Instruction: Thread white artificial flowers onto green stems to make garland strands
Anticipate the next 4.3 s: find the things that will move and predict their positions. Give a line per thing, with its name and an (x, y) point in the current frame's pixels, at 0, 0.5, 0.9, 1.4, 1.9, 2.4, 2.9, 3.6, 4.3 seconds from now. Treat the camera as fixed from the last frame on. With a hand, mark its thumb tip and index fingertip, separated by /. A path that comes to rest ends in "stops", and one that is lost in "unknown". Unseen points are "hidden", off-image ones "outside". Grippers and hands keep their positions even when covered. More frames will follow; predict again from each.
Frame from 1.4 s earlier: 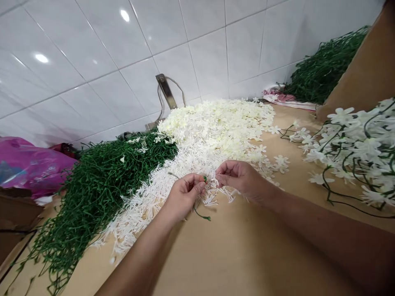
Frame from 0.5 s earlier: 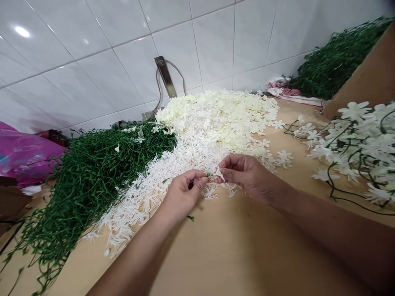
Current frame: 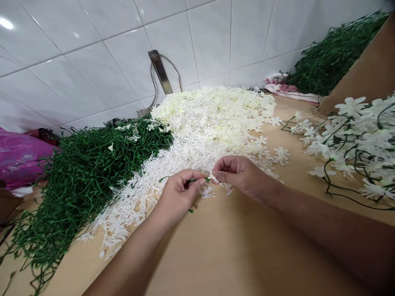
curved green stem: (190, 183) (190, 186) (192, 187) (195, 189) (193, 188) (195, 195) (196, 196) (196, 194) (198, 192)
white artificial flower: (214, 178) (208, 180) (210, 181) (208, 182) (209, 179) (212, 185) (210, 186) (211, 179) (211, 176)
left hand: (208, 181)/(208, 182) (211, 183)/(207, 189) (208, 179)/(204, 190) (208, 180)/(202, 190) (208, 178)/(205, 189) (208, 181)/(206, 191) (208, 182)/(206, 191) (208, 180)/(206, 196) (206, 180)/(210, 191)
right hand: (212, 175)/(216, 176) (210, 180)/(214, 180) (208, 180)/(213, 181) (206, 183)/(212, 182) (210, 181)/(213, 179) (213, 187)/(216, 182) (211, 188)/(216, 184) (212, 180)/(214, 179) (211, 172)/(215, 176)

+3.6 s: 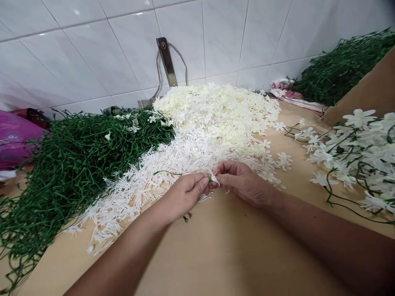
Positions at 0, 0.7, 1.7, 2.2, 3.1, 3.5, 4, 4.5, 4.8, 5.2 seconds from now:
curved green stem: (197, 193) (199, 191) (187, 209) (186, 214) (192, 208) (200, 165) (184, 157) (196, 180) (216, 234) (221, 224)
white artificial flower: (214, 178) (215, 176) (215, 182) (213, 186) (212, 176) (227, 160) (211, 145) (228, 168) (242, 234) (241, 239)
left hand: (211, 180)/(208, 195) (209, 179)/(212, 191) (211, 175)/(205, 191) (212, 181)/(207, 195) (209, 177)/(207, 190) (202, 191)/(209, 164) (173, 156)/(177, 162) (192, 172)/(193, 172) (212, 217)/(214, 225) (203, 188)/(207, 184)
right hand: (216, 180)/(218, 178) (216, 172)/(220, 176) (211, 185)/(213, 181) (211, 188)/(218, 186) (212, 179)/(217, 177) (226, 159)/(230, 162) (221, 175)/(221, 175) (212, 184)/(211, 189) (232, 158)/(228, 161) (233, 158)/(228, 161)

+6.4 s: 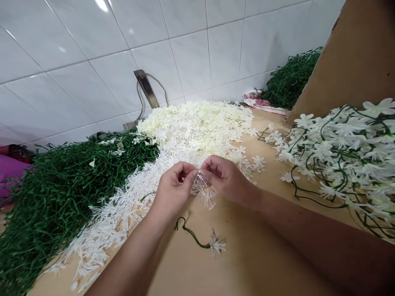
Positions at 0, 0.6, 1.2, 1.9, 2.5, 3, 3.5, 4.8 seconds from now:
white plastic stamen: (201, 173) (201, 172) (202, 176) (250, 130) (211, 160) (205, 166) (205, 170) (204, 170)
left hand: (198, 172)/(197, 175) (197, 171)/(194, 178) (202, 173)/(200, 184) (209, 185)/(208, 196) (209, 182)/(213, 177) (198, 170)/(194, 167) (201, 175)/(200, 170) (196, 174)/(197, 167)
right hand: (202, 173)/(203, 173) (198, 176)/(199, 176) (203, 169)/(206, 178) (239, 132)/(241, 140) (210, 160)/(212, 162) (204, 169)/(206, 171) stops

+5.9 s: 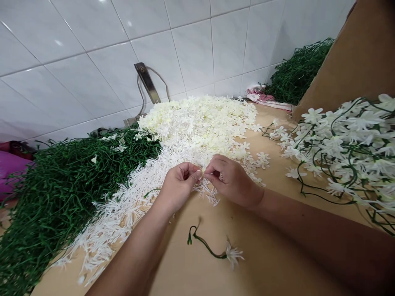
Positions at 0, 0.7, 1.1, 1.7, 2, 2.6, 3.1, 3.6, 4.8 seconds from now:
curved green stem: (204, 243) (204, 243) (204, 243) (204, 243) (204, 243) (193, 244) (182, 227) (181, 226) (186, 229)
white artificial flower: (233, 255) (233, 255) (233, 255) (233, 255) (233, 255) (234, 247) (210, 238) (209, 238) (214, 232)
cream flower petal piece: (202, 173) (202, 172) (202, 169) (202, 167) (204, 171) (203, 177) (194, 189) (193, 192) (192, 206)
white plastic stamen: (205, 174) (205, 170) (205, 169) (206, 167) (208, 169) (206, 176) (197, 191) (196, 194) (197, 203)
left hand: (202, 172)/(201, 174) (205, 173)/(203, 171) (204, 174)/(202, 170) (202, 175)/(202, 167) (197, 180)/(198, 179) (193, 210)/(194, 218) (191, 197)/(192, 201) (190, 196)/(191, 201) (191, 202)/(184, 212)
right hand: (208, 173)/(209, 178) (202, 174)/(208, 170) (203, 172)/(205, 172) (203, 172)/(206, 167) (203, 171)/(209, 169) (206, 179)/(207, 174) (198, 190)/(199, 187) (195, 191)/(198, 189) (195, 206)/(199, 206)

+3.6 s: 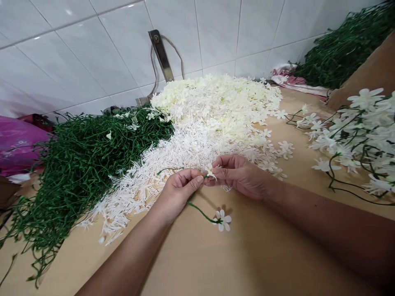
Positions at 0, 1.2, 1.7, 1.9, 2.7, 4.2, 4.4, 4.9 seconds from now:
curved green stem: (194, 206) (198, 209) (199, 209) (202, 212) (197, 207) (200, 203) (198, 206) (231, 139)
thin green stem: (172, 169) (172, 169) (172, 169) (195, 165) (201, 170) stops
white artificial flower: (223, 220) (228, 216) (228, 214) (233, 220) (225, 212) (227, 199) (222, 203) (248, 181)
cream flower petal piece: (210, 173) (207, 188) (204, 188) (211, 181) (208, 176) (204, 182) (207, 179) (272, 126)
white plastic stamen: (214, 175) (213, 185) (210, 186) (217, 177) (211, 178) (209, 179) (212, 175) (287, 116)
left hand: (207, 178)/(206, 183) (206, 184)/(199, 193) (205, 185)/(199, 193) (212, 184)/(205, 192) (205, 179)/(206, 192) (207, 180)/(201, 195) (205, 175)/(204, 192) (201, 183)/(208, 177)
right hand: (213, 172)/(216, 171) (210, 188)/(215, 189) (211, 186)/(213, 189) (210, 182)/(216, 179) (207, 180)/(212, 178) (203, 186)/(210, 185) (205, 180)/(212, 177) (284, 128)/(283, 121)

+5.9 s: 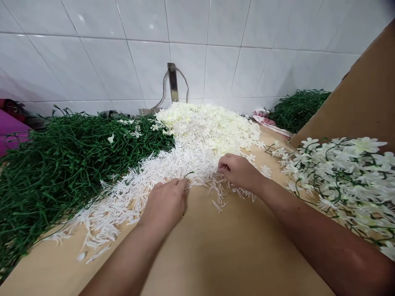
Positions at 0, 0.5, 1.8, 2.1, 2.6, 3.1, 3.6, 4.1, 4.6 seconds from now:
thin green stem: (185, 178) (196, 182) hidden (202, 195) stops
white plastic stamen: hidden (229, 158) (225, 162) (232, 157) (234, 154) (230, 157) (221, 159) (220, 162) (220, 163)
white flower petal piece: hidden hidden hidden hidden hidden (214, 151) (215, 160) (217, 162) (218, 162)
left hand: (184, 190)/(187, 189) (191, 183)/(194, 182) (216, 157)/(213, 162) (203, 153)/(199, 153) (218, 161)/(219, 161) (216, 150)/(215, 151) (218, 160)/(216, 157) (219, 162)/(216, 159) (222, 164)/(217, 162)
right hand: (222, 170)/(222, 172) (229, 154)/(230, 159) (230, 161)/(234, 166) (232, 155)/(234, 160) (235, 149)/(236, 154) (229, 156)/(233, 157) (224, 159)/(228, 160) (222, 162)/(224, 162) (224, 163)/(224, 165)

